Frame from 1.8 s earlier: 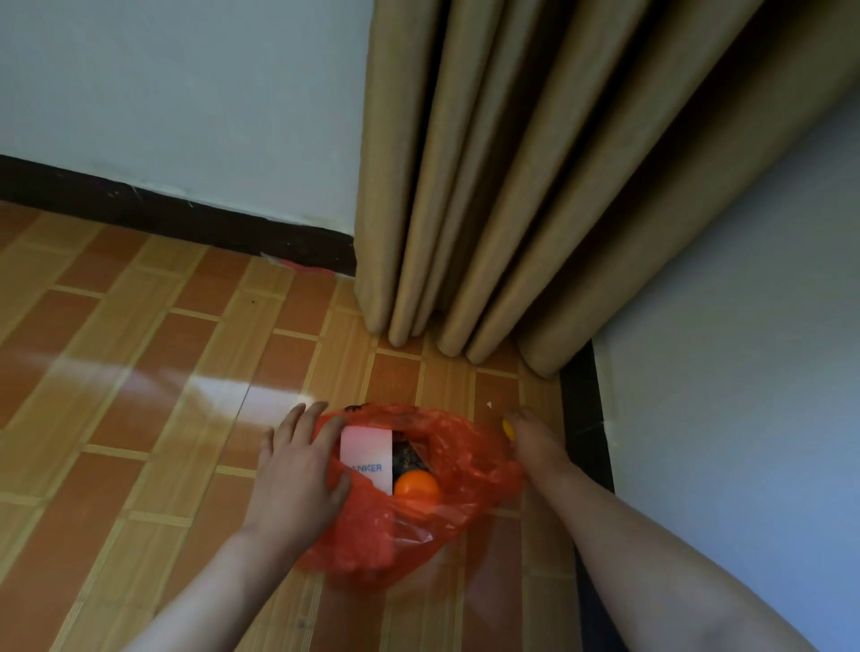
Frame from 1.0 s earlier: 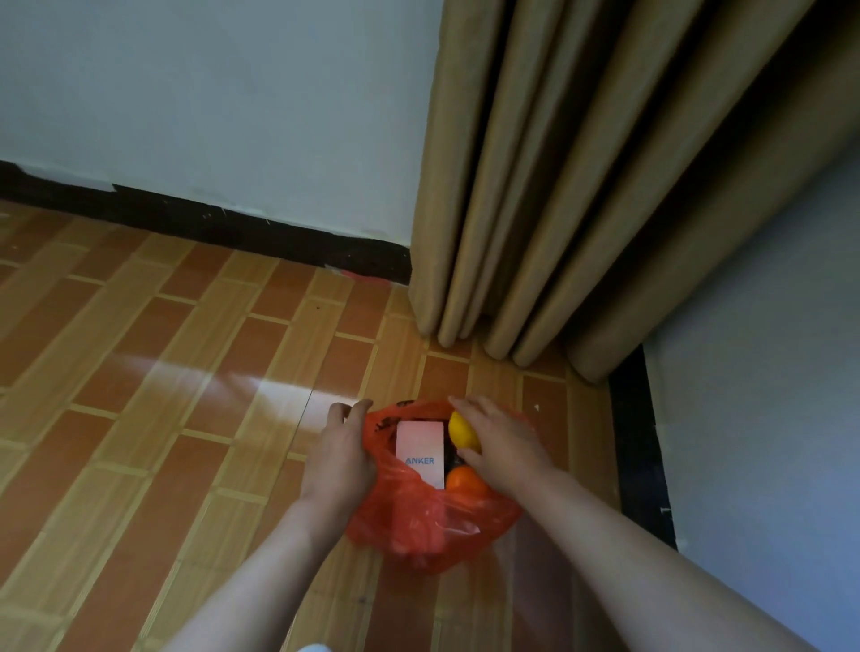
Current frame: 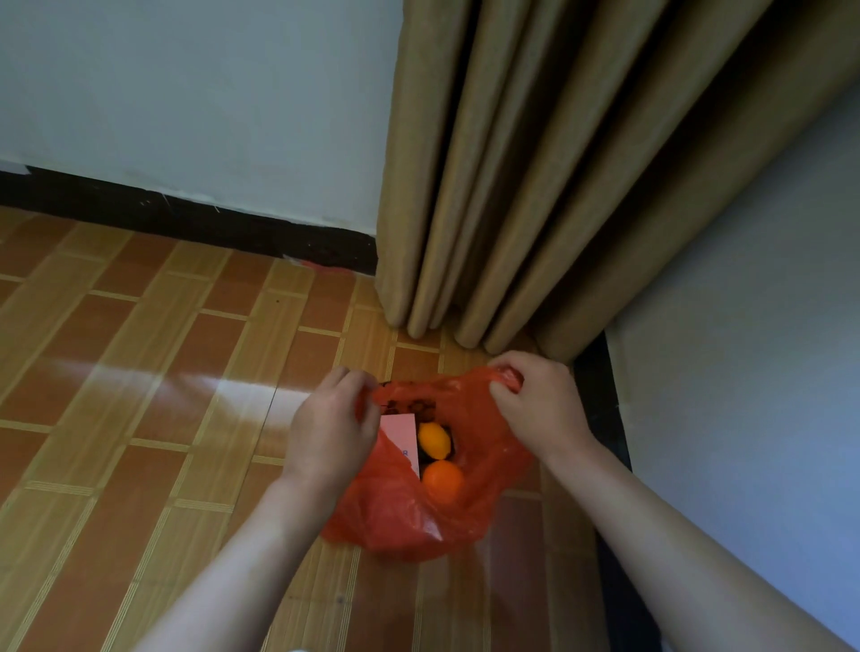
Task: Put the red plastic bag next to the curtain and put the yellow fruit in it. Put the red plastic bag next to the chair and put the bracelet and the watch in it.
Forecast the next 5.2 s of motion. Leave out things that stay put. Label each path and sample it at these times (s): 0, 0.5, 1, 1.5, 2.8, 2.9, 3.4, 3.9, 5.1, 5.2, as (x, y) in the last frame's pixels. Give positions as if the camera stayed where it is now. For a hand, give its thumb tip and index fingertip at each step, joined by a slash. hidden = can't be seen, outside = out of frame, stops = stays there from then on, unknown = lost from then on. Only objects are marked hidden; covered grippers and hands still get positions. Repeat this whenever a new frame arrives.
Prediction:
red plastic bag: (425, 470) (422, 438) (435, 423) (535, 401) hidden hidden hidden hidden hidden hidden
yellow fruit: (434, 440) (451, 411) (458, 408) (570, 392) hidden hidden hidden hidden hidden hidden
left hand: (370, 398)/(374, 387) (372, 381)/(379, 347) (359, 382)/(359, 371) (251, 260)/(247, 268) unknown
right hand: (493, 378)/(484, 370) (471, 373)/(466, 360) (508, 372)/(500, 367) (780, 318)/(713, 287) unknown

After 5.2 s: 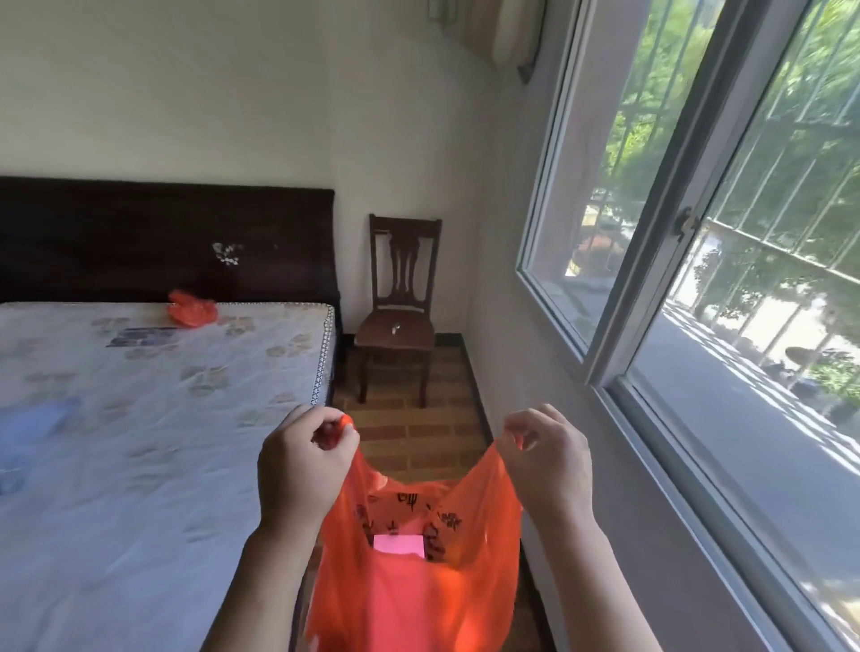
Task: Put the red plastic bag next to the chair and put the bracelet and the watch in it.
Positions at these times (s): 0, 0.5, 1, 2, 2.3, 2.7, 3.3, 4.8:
red plastic bag: (417, 558) (405, 410) (403, 407) (381, 436) (376, 479) (374, 528) (371, 548) (375, 577)
yellow fruit: (424, 517) (393, 353) (399, 342) (381, 423) (378, 436) (381, 489) (368, 511) hidden
left hand: (343, 431)/(347, 429) (355, 377)/(354, 374) (356, 391)/(354, 386) (351, 455)/(352, 447) (351, 484)/(353, 478) (350, 533)/(352, 526) (353, 534)/(351, 533) (376, 569)/(375, 552)
right hand: (507, 440)/(501, 435) (488, 395)/(479, 385) (468, 391)/(461, 382) (410, 454)/(408, 447) (401, 485)/(399, 481) (403, 531)/(400, 527) (384, 529)/(390, 533) (384, 575)/(378, 565)

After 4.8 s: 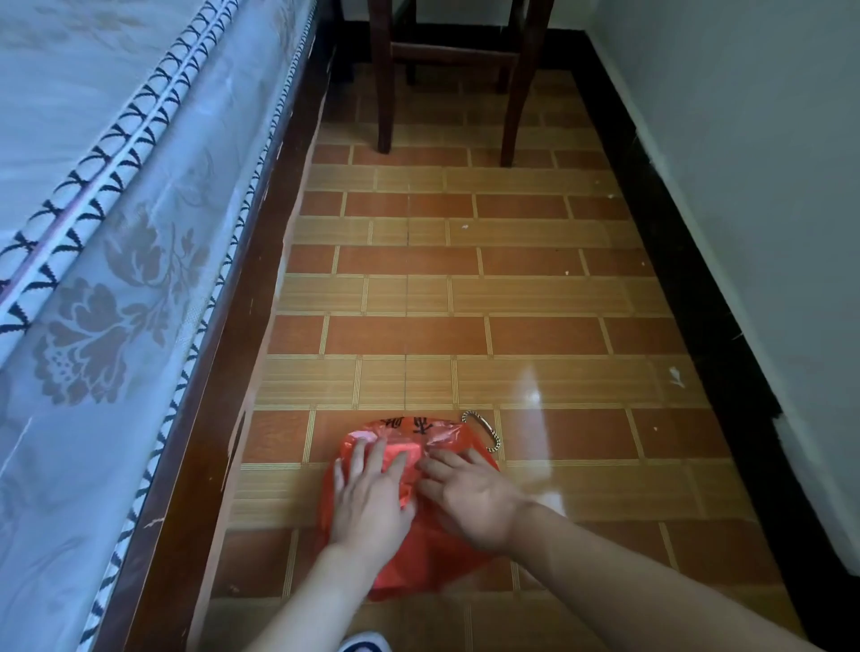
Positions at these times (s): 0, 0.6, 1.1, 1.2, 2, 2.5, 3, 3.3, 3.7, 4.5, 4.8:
beaded bracelet: (481, 430) (481, 430) (481, 430) (481, 430) (481, 430) (474, 422) (526, 413) (541, 427) (534, 439) (442, 482) (442, 482)
left hand: (416, 490)/(411, 447) (397, 535)/(385, 449) (409, 535)/(391, 530) (402, 552)/(388, 538) (427, 509)/(416, 506) (395, 506)/(417, 483) (414, 488)/(425, 497) (426, 499)/(430, 489) (413, 497)/(424, 473) (407, 498)/(415, 480) (427, 521)/(420, 490)
right hand: (438, 512)/(421, 480) (499, 506)/(471, 436) (449, 533)/(420, 478) (461, 533)/(433, 465) (475, 495)/(475, 433) (498, 437)/(479, 429) (542, 436)/(546, 430) (542, 453)/(542, 410) (551, 443)/(539, 427) (465, 450)/(450, 445) (484, 457)/(488, 414)

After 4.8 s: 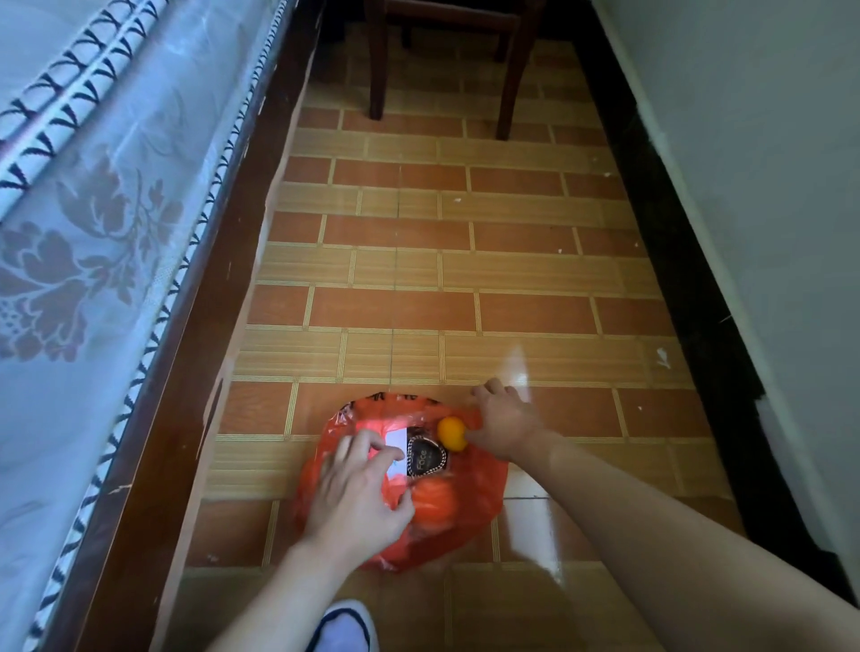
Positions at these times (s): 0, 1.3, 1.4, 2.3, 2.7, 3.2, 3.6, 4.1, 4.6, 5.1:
red plastic bag: (407, 484) (433, 364) (440, 356) hidden hidden hidden hidden hidden hidden hidden
yellow fruit: (451, 433) (473, 333) (489, 323) hidden hidden hidden hidden hidden hidden hidden
beaded bracelet: (426, 456) (453, 353) hidden hidden hidden hidden hidden hidden hidden hidden
left hand: (409, 494)/(403, 463) (362, 348)/(370, 327) (370, 362)/(375, 341) unknown
right hand: (469, 432)/(475, 390) (487, 271)/(486, 282) (499, 295)/(496, 301) unknown

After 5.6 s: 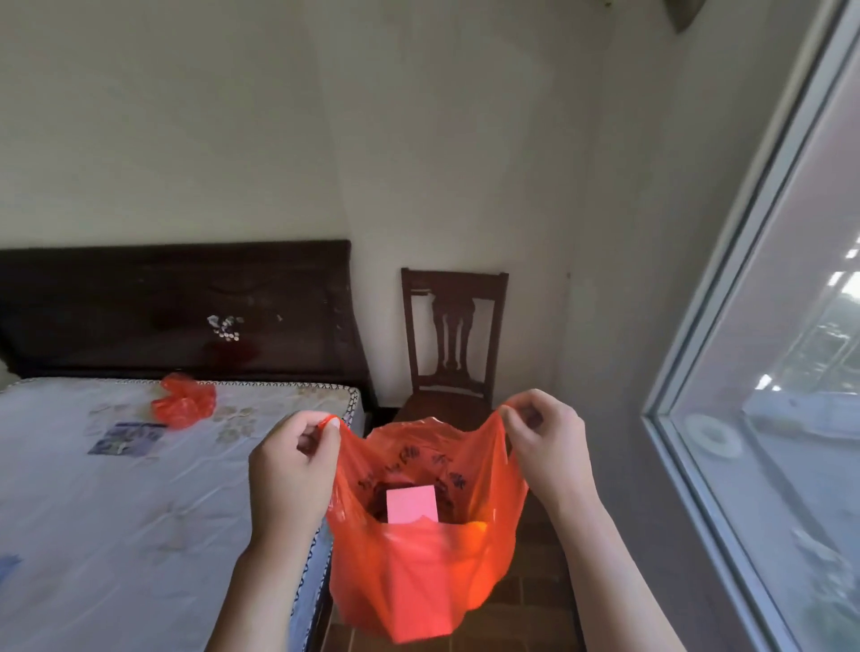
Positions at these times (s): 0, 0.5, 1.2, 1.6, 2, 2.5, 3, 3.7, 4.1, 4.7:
red plastic bag: (423, 524) (421, 423) (379, 410) (391, 478) (399, 511) (393, 520) (393, 536) (398, 540) (400, 549) (401, 548)
yellow fruit: (476, 531) (470, 446) (409, 424) (412, 488) (420, 518) (416, 530) hidden hidden hidden hidden
left hand: (331, 427)/(339, 427) (365, 362)/(372, 361) (352, 403)/(354, 401) (369, 466)/(370, 467) (383, 499)/(383, 501) (387, 502)/(379, 508) (375, 516)/(381, 514) (391, 531)/(389, 528) (390, 542)/(387, 537) (391, 533)/(384, 516)
right hand: (512, 411)/(503, 417) (499, 358)/(491, 361) (425, 406)/(422, 405) (426, 477)/(424, 476) (429, 510)/(427, 512) (412, 512)/(414, 512) (403, 534)/(399, 522) (394, 528)/(394, 507) (405, 538)/(409, 515) (400, 554)/(402, 536)

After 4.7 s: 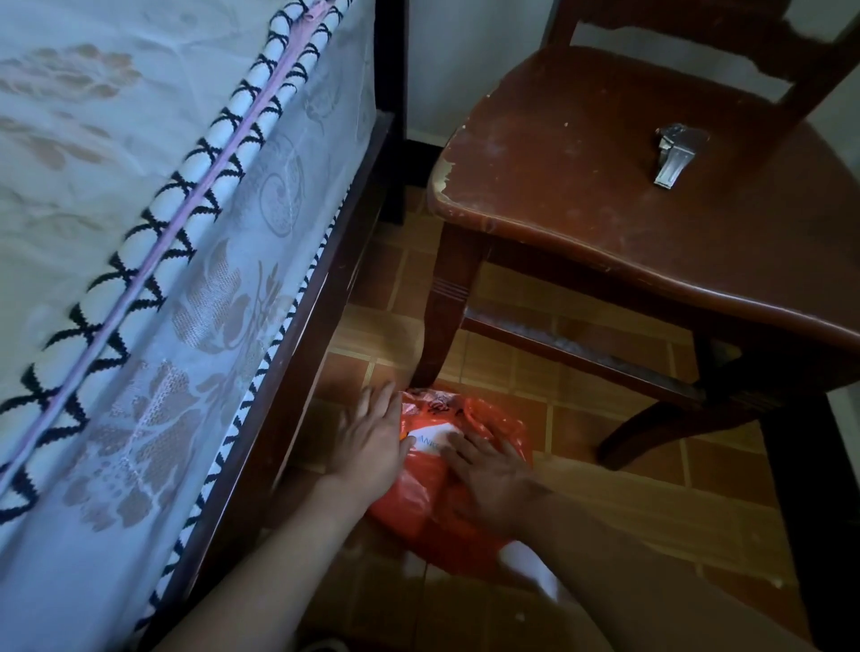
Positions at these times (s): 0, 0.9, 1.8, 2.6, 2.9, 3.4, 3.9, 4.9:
red plastic bag: (446, 484) (444, 494) (456, 484) (458, 472) (487, 489) (493, 473) stops
silver wristwatch: (677, 152) (677, 152) (677, 152) (677, 152) (677, 152) (677, 152) (650, 160) (529, 411)
left hand: (415, 431)/(398, 385) (423, 477)/(408, 406) (437, 482)/(460, 465) (461, 445)/(480, 413) (491, 395)/(500, 364) (554, 248)/(561, 198) (562, 292)/(566, 224) (527, 408)/(533, 401)
right hand: (442, 500)/(441, 441) (453, 546)/(434, 487) (488, 507)/(463, 463) (535, 519)/(525, 495) (537, 429)/(501, 392) (672, 177)/(697, 103) (672, 201)/(672, 180) (588, 422)/(587, 428)

